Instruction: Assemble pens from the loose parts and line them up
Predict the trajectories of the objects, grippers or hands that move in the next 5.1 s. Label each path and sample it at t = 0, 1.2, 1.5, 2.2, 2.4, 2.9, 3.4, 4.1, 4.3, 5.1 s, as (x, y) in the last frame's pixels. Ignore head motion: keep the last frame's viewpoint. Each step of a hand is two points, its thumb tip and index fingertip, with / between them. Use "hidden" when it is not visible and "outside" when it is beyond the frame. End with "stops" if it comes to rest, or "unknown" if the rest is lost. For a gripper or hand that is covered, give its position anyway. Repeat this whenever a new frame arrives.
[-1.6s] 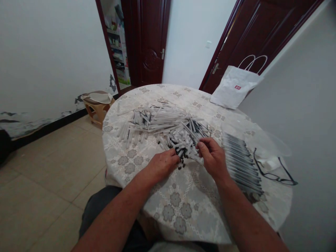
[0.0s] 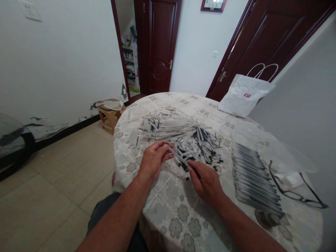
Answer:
translucent pen: (180, 157) (247, 146) (246, 146) hidden hidden hidden hidden hidden hidden hidden
translucent pen barrel: hidden hidden hidden hidden hidden hidden (179, 148) (163, 146) stops
left hand: (169, 145)/(170, 144) (174, 148)/(173, 148) (169, 144)/(166, 144) (160, 141)/(159, 142) (161, 142)/(159, 143) (162, 143)/(161, 144) (167, 147)/(167, 148) (169, 146)/(169, 149) (169, 146)/(168, 148) (171, 147)/(169, 147)
right hand: (191, 169)/(186, 163) (249, 152)/(245, 152) (255, 154)/(252, 154) (217, 154)/(214, 154) (183, 166)/(184, 164) (174, 159)/(177, 158) (185, 155)/(187, 157) (206, 149)/(204, 148) (211, 154)/(210, 154) (206, 153)/(205, 157)

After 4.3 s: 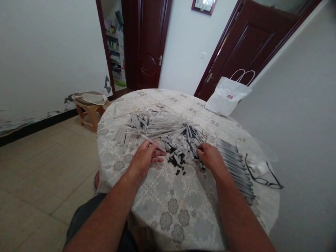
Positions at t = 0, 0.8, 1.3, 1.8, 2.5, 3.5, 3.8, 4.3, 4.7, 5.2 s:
translucent pen barrel: (154, 143) (152, 142) (148, 140) (150, 140) (161, 149) (149, 144) (152, 144) (156, 145) stops
left hand: (159, 143)/(159, 145) (162, 144)/(160, 144) (159, 142)/(156, 142) (160, 143)/(157, 142) (167, 152)/(166, 151) (158, 142)/(156, 143) (160, 144)/(157, 144) (165, 147)/(162, 147) stops
right hand: (198, 150)/(198, 150) (195, 149)/(194, 153) (181, 160)/(179, 161) (182, 159)/(180, 160) (176, 156)/(177, 162) (169, 164)/(170, 165) (172, 157)/(170, 155) (175, 156)/(173, 156) (174, 156)/(172, 155) (177, 155)/(172, 150)

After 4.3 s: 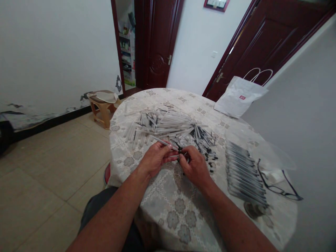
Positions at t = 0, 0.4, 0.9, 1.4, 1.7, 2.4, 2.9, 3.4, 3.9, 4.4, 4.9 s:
translucent pen barrel: (165, 143) (165, 143) (165, 143) (165, 144) (166, 144) (166, 145) (167, 146) (168, 147) stops
left hand: (174, 146)/(171, 145) (176, 147)/(172, 147) (175, 146)/(172, 146) (175, 146)/(172, 145) (175, 147)/(173, 146) (177, 148)/(174, 148) (176, 147)/(174, 150) (178, 149)/(176, 150) stops
right hand: (183, 156)/(181, 155) (182, 156)/(180, 154) (186, 155)/(181, 149) (181, 154)/(181, 151) (181, 154)/(181, 151) (181, 153)/(180, 151) (182, 155)/(179, 153) (182, 156)/(181, 154) (183, 155)/(182, 160) (185, 154)/(183, 163) (185, 154)/(183, 162)

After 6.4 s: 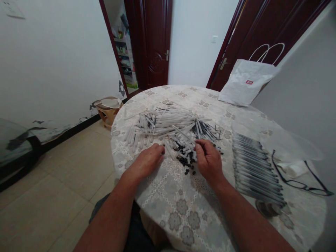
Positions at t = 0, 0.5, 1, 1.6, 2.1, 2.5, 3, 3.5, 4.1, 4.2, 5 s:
translucent pen barrel: (185, 136) (175, 145) (174, 143) (172, 144) (168, 148) (166, 146) (187, 154) (248, 139) hidden hidden hidden
left hand: (163, 156)/(165, 156) (153, 139)/(155, 137) (157, 139)/(158, 138) (157, 139)/(158, 138) (159, 138)/(161, 136) (161, 136)/(161, 136) (170, 144)/(169, 144) (165, 141)/(165, 141) stops
right hand: (198, 146)/(195, 143) (190, 151)/(188, 148) (191, 151)/(189, 147) (190, 153)/(188, 149) (178, 161)/(174, 154) (175, 154)/(172, 158) (195, 161)/(195, 161) (253, 146)/(248, 145) (228, 142)/(226, 142) (214, 138)/(213, 135) (201, 137)/(203, 138)

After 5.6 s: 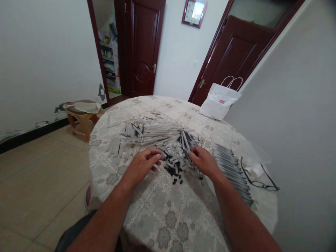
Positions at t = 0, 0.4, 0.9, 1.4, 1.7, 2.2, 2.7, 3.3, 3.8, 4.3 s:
translucent pen barrel: (186, 143) (164, 160) (158, 154) (157, 154) (153, 153) (154, 151) (147, 142) (150, 145) (156, 150) (166, 155)
black ink refill: hidden hidden hidden hidden hidden hidden (178, 152) (170, 159) (170, 161) hidden
left hand: (163, 155)/(163, 155) (166, 159)/(167, 160) (161, 152)/(162, 156) (160, 153)/(160, 148) (155, 150)/(155, 145) (159, 152)/(156, 146) (148, 140)/(149, 142) (153, 144)/(150, 146) (158, 148)/(156, 149) (166, 151)/(164, 154)
right hand: (190, 153)/(191, 157) (170, 169)/(173, 170) (185, 159)/(183, 160) (195, 162)/(198, 164) (194, 162)/(196, 163) (195, 161)/(198, 163) (184, 162)/(183, 163) (178, 167)/(177, 169) (177, 168)/(173, 165) (178, 160)/(177, 167)

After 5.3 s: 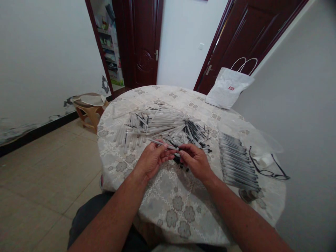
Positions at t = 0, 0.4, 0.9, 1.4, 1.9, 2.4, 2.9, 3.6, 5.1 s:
translucent pen barrel: (163, 144) (163, 144) (162, 144) (163, 145) (165, 146) (165, 146) (166, 146) (165, 146) (186, 135)
left hand: (170, 145)/(165, 144) (169, 144)/(164, 144) (170, 145)/(165, 144) (171, 145)/(165, 144) (173, 147)/(167, 146) (173, 147)/(168, 147) (174, 147)/(168, 147) (173, 147)/(168, 147) (168, 153)/(170, 151)
right hand: (180, 152)/(179, 149) (179, 151)/(180, 149) (178, 151)/(179, 150) (179, 153)/(179, 150) (181, 150)/(179, 157) (180, 152)/(178, 159) (182, 151)/(180, 160) (180, 153)/(179, 157) (196, 145)/(194, 143)

